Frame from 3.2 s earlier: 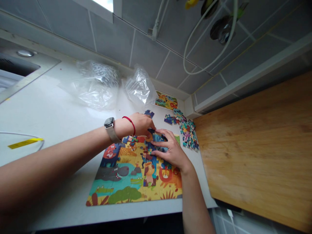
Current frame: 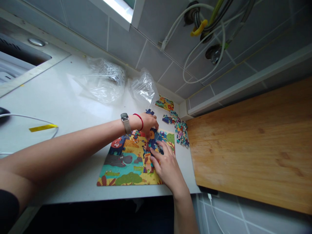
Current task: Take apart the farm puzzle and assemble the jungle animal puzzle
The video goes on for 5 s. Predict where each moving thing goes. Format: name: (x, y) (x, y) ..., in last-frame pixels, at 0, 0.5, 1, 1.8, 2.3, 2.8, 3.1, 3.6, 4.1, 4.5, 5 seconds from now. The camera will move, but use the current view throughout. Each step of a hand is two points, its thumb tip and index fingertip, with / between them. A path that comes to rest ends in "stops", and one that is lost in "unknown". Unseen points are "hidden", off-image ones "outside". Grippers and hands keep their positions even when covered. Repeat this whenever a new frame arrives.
left hand: (147, 139)/(158, 131) (147, 138)/(157, 130) (148, 136)/(155, 127) (149, 126)/(155, 127) (150, 123)/(155, 124) (135, 133)/(142, 125) (134, 143)/(140, 129) (134, 136)/(139, 130) (133, 138)/(139, 129) (133, 139)/(141, 130) (133, 136)/(140, 129)
right hand: (153, 157)/(148, 149) (150, 157)/(147, 149) (148, 160)/(151, 145) (154, 162)/(157, 149) (150, 169)/(148, 161) (150, 169)/(149, 160) (150, 169)/(149, 160) (174, 157)/(171, 150) (186, 139)/(184, 129) (186, 139)/(185, 130) (183, 134)/(185, 133)

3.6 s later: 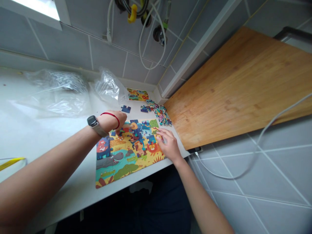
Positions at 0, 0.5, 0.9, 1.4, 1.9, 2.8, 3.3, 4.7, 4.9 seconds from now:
teal and purple puzzle piece: hidden hidden hidden (166, 115) (169, 111) (153, 144) (153, 149) (151, 152) (154, 151)
left hand: (118, 135)/(121, 128) (117, 137)/(121, 127) (117, 138)/(122, 128) (116, 136)/(122, 127) (116, 135)/(121, 127) (135, 133)/(138, 126) (140, 144)/(144, 139) (138, 143)/(146, 137) (138, 143)/(146, 137)
right hand: (158, 137)/(154, 133) (167, 120)/(163, 112) (167, 120)/(164, 113) (164, 117)/(166, 115) (172, 108)/(170, 110) (151, 146)/(148, 142) (156, 154)/(151, 150) (153, 156)/(149, 152) (155, 155)/(152, 152)

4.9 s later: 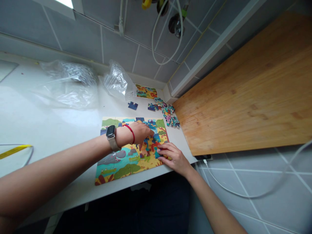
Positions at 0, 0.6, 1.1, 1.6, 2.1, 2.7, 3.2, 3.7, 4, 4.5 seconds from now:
teal and purple puzzle piece: (158, 153) (167, 146) stops
left hand: (142, 142)/(152, 136) (148, 145)/(148, 146) (157, 171)/(155, 171) (153, 154)/(150, 159) (123, 165)/(133, 162) (129, 161)/(134, 159) (129, 162)/(134, 160) (121, 136)/(125, 123) (126, 130)/(129, 124) (123, 132)/(125, 125)
right hand: (159, 158)/(156, 154) (167, 141)/(164, 135) (151, 127)/(149, 119) (157, 119)/(159, 122) (153, 120)/(152, 119) (170, 114)/(169, 110) (165, 114)/(168, 112) (165, 114)/(167, 110) (165, 112)/(165, 107) (155, 124)/(153, 119)

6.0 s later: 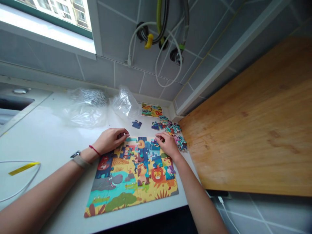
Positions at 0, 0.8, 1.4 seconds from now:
right hand: (156, 138)/(155, 137) (171, 131)/(171, 126) (179, 125)/(178, 122)

